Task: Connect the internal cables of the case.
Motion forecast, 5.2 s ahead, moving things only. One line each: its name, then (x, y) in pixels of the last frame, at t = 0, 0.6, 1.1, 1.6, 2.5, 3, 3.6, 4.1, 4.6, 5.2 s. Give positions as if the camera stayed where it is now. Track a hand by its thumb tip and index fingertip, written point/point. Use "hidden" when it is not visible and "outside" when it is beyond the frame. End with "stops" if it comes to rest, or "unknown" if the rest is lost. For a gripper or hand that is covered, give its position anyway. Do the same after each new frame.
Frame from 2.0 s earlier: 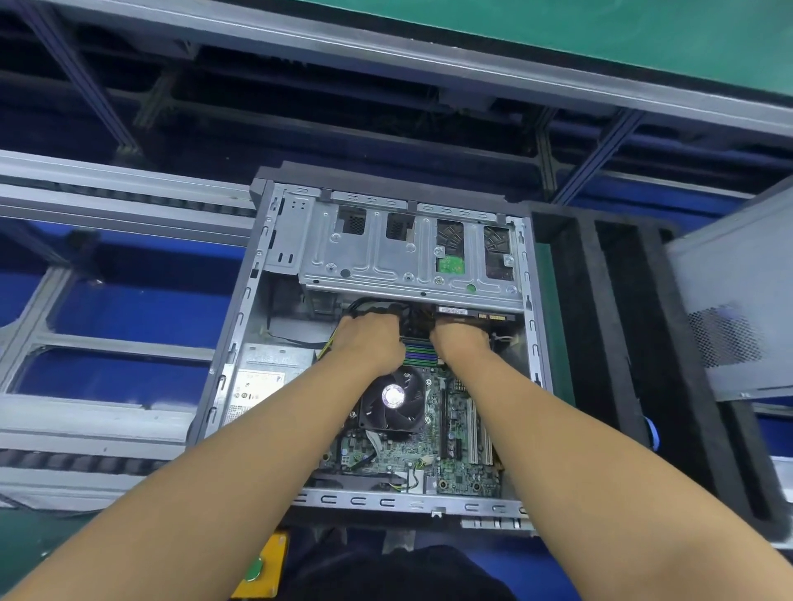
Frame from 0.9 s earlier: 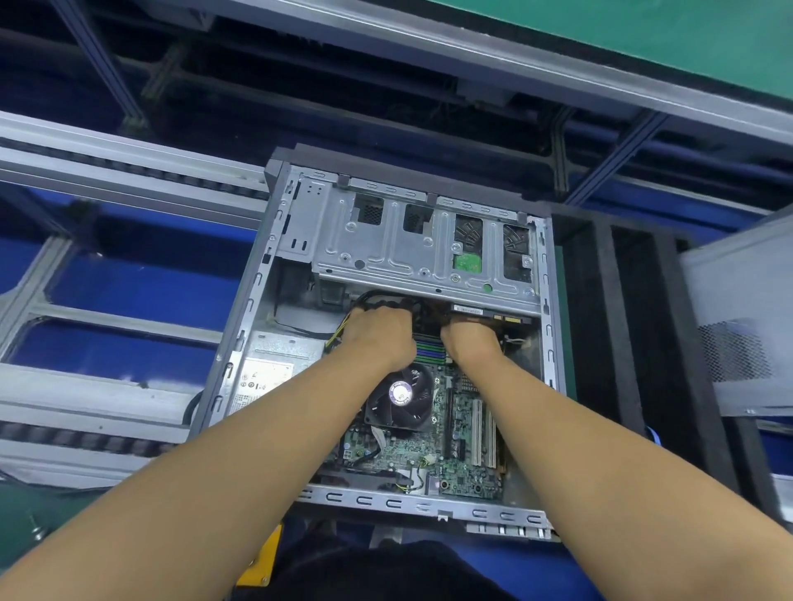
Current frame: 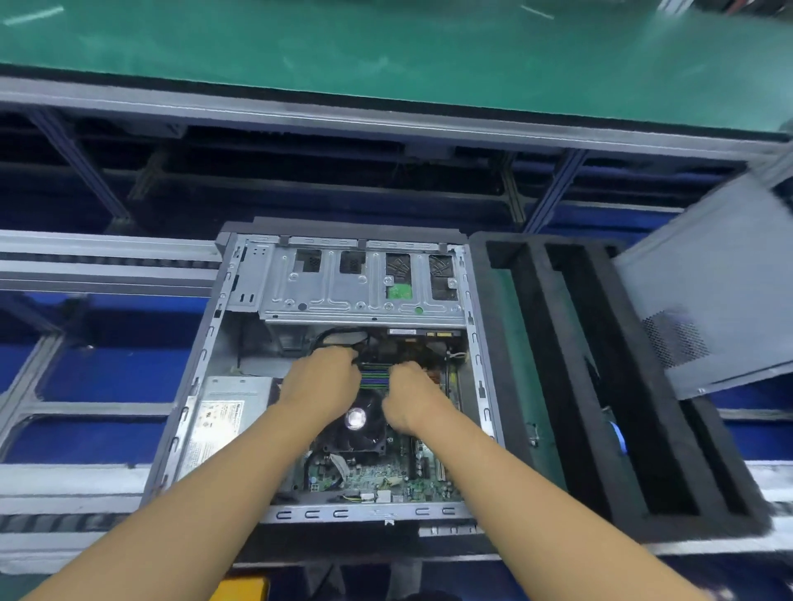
blue SATA data cable: (618, 437) (618, 437) (614, 428) (669, 341) (451, 352) (423, 413) (403, 450) (360, 456) (371, 466) (409, 441)
left hand: (349, 362)/(357, 355) (518, 352)/(539, 350) (589, 415)/(591, 401) (613, 353)/(623, 372) (432, 282)/(436, 279) (385, 303)/(387, 349) (413, 342)/(424, 337) (374, 329)/(397, 341) (417, 378)/(422, 400) (425, 468)/(437, 480)
right hand: (390, 394)/(391, 378) (536, 372)/(515, 360) (619, 432)/(617, 440) (666, 366)/(658, 368) (489, 373)/(491, 383) (470, 349)/(459, 332) (434, 365)/(430, 355) (423, 403)/(436, 352) (394, 384)/(400, 362) (434, 350)/(439, 341)

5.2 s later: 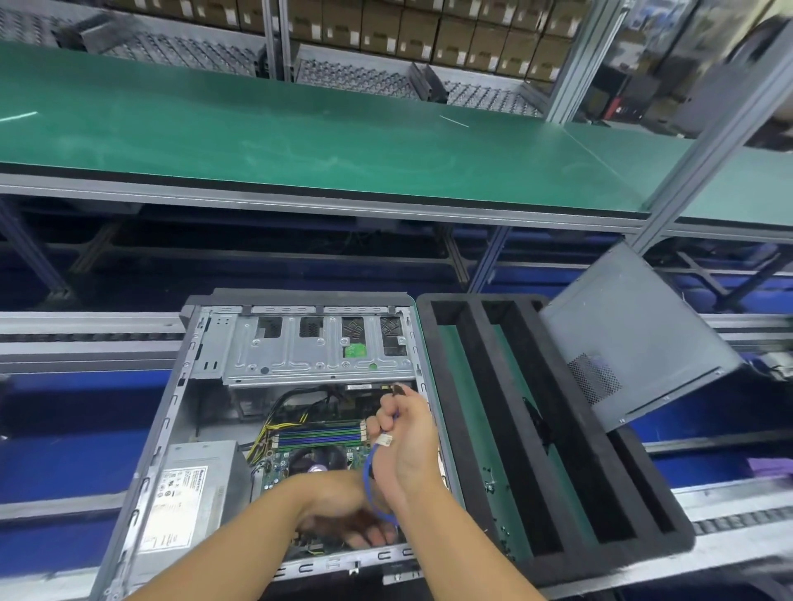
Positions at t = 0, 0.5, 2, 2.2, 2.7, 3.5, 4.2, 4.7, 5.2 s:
blue SATA data cable: (369, 489) (345, 469) (357, 482) (354, 481) (354, 485) (346, 439) (342, 408) (339, 404) (338, 413)
left hand: (386, 516)/(398, 527) (389, 512)/(403, 499) (349, 457)/(362, 459) (349, 457)/(362, 460) (347, 456)/(360, 462) (337, 412)/(345, 416) (342, 408)/(332, 438) (342, 402)/(344, 420) (338, 416)/(341, 433)
right hand: (388, 400)/(391, 392) (378, 401)/(384, 395) (382, 403)/(387, 398) (380, 402)/(385, 397) (381, 396)/(382, 404) (372, 477)/(374, 472) (392, 415)/(378, 424) (387, 423)/(381, 411) (394, 425)/(385, 417)

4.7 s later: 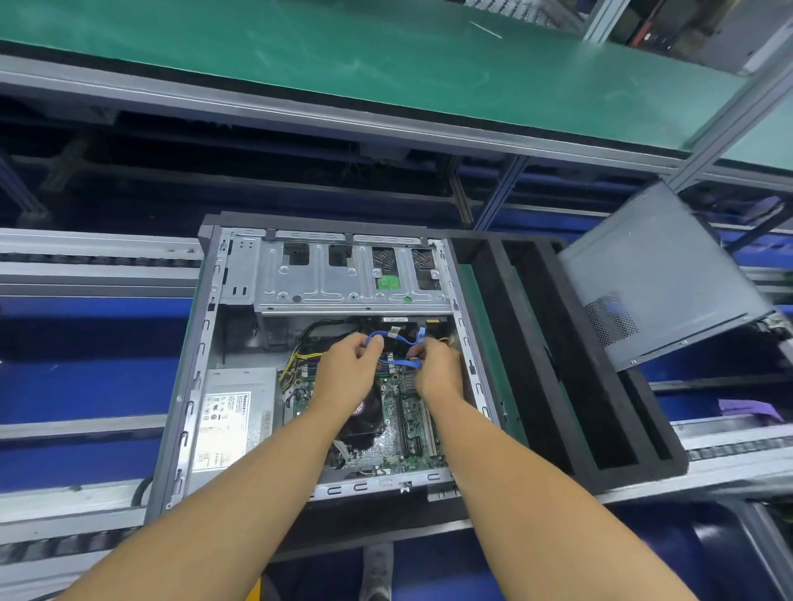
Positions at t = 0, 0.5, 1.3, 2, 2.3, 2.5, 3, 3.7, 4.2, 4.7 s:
blue SATA data cable: (377, 336) (374, 345) (377, 348) (377, 349) (375, 349) (375, 349) (400, 357) stops
black drive power cable: (553, 360) (553, 360) (553, 360) (553, 360) (553, 360) (553, 360) (553, 360) (553, 360) (553, 350) (608, 335)
left hand: (378, 334)/(378, 352) (372, 348)/(373, 365) (374, 352)/(372, 373) (371, 350)/(374, 373) (370, 351)/(373, 372) (371, 352)/(372, 375) (413, 341)/(408, 347) (549, 357)/(565, 356) (529, 368)/(538, 371) (546, 332)/(558, 325)
right hand: (416, 357)/(409, 346) (422, 359)/(413, 351) (424, 372)/(411, 358) (423, 370)/(412, 357) (429, 370)/(411, 360) (426, 364)/(412, 368) (427, 380)/(427, 370) (552, 370)/(536, 362) (547, 362)/(541, 355) (660, 303)/(647, 303)

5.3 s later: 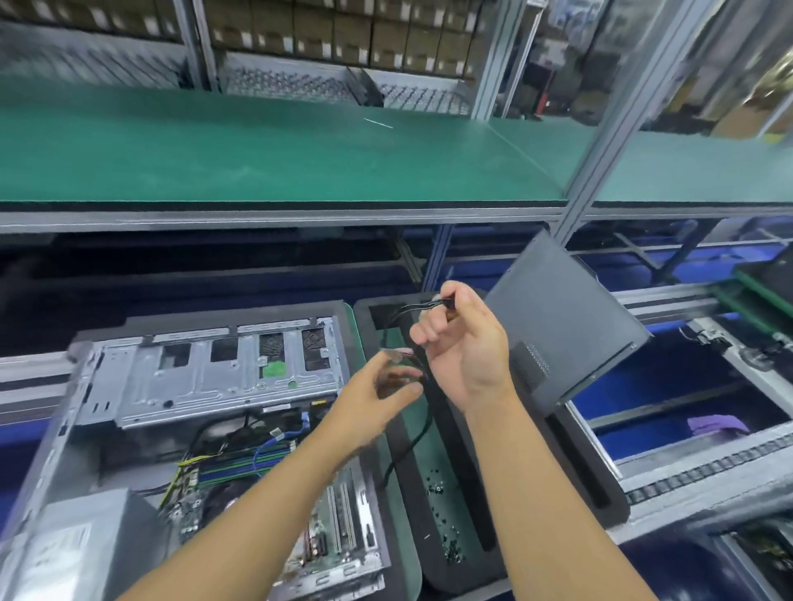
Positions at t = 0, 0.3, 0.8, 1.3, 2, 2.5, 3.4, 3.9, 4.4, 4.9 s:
black drive power cable: (419, 359) (377, 341) (248, 382) (222, 447) (217, 437) (262, 563) (284, 537) (294, 517) stops
left hand: (418, 386)/(417, 358) (384, 405)/(393, 385) (264, 373)/(292, 363) (213, 420)/(235, 398) (210, 386)/(230, 384) (210, 396)/(236, 386) (307, 419)/(312, 420) (308, 411)/(308, 416) (308, 410)/(311, 415) (306, 413)/(300, 416)
right hand: (450, 288)/(438, 296) (415, 272)/(402, 275) (291, 308)/(281, 330) (241, 396)/(250, 417) (234, 427)/(215, 411) (299, 400)/(291, 398) (316, 431)/(303, 429) (321, 418)/(308, 422) (320, 410)/(310, 412) (322, 412)/(308, 415)

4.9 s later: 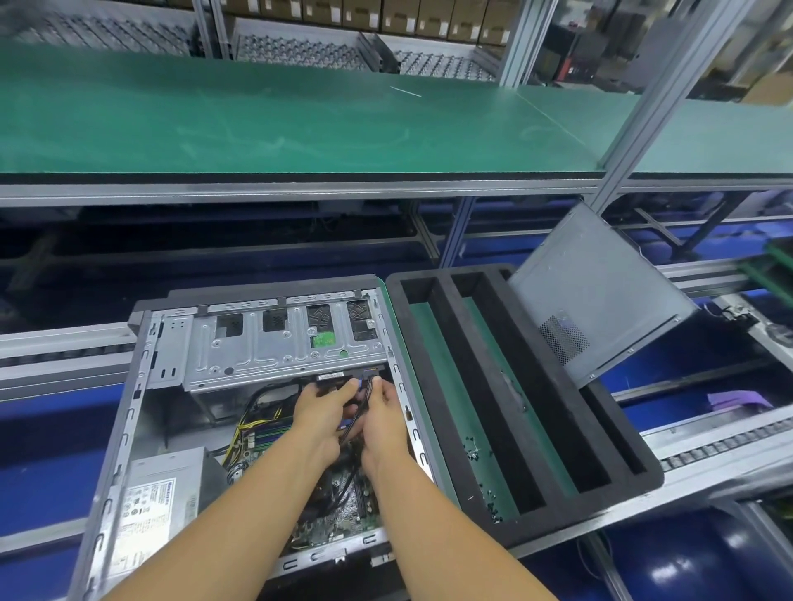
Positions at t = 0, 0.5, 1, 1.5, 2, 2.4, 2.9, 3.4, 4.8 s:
black drive power cable: (347, 477) (346, 482) (345, 438) (327, 443) (302, 413) (281, 406) (287, 410) (291, 408) (345, 401)
left hand: (359, 381)/(351, 384) (339, 393)/(324, 388) (295, 414)/(307, 408) (277, 419)/(288, 409) (279, 420)/(293, 406) (276, 421)/(268, 393) (281, 440)/(290, 426) (289, 447)/(276, 407) (289, 458)/(278, 424)
right hand: (372, 380)/(360, 383) (382, 404)/(368, 402) (384, 437)/(381, 423) (365, 432)/(357, 420) (317, 398)/(315, 387) (315, 418)/(308, 414) (310, 403)/(305, 401) (322, 402)/(314, 406) (317, 398)/(320, 399)

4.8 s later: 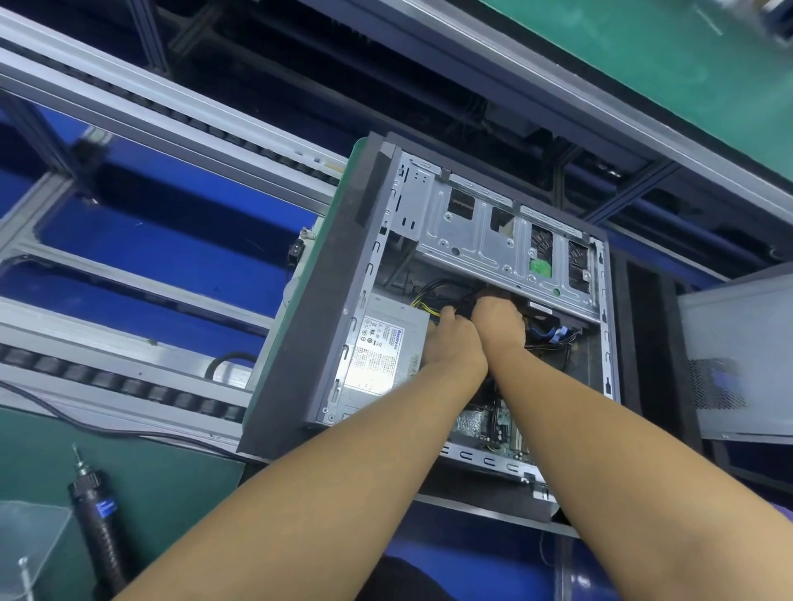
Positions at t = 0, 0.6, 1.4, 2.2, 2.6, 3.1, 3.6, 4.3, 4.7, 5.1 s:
black drive power cable: (533, 337) (535, 333) (537, 356) (539, 358) (531, 360) (559, 343) hidden hidden hidden hidden
left hand: (462, 359)/(457, 322) (463, 359)/(460, 322) (479, 333)/(470, 329) (464, 356)/(476, 347) (477, 339)/(485, 332) (459, 316)/(482, 310) (114, 398)/(153, 369) outside outside outside
right hand: (492, 317)/(486, 317) (483, 318)/(480, 311) (526, 398)/(526, 380) (531, 382)/(531, 370) (521, 382)/(550, 370) (475, 318)/(474, 341) (178, 376)/(191, 405) outside outside outside

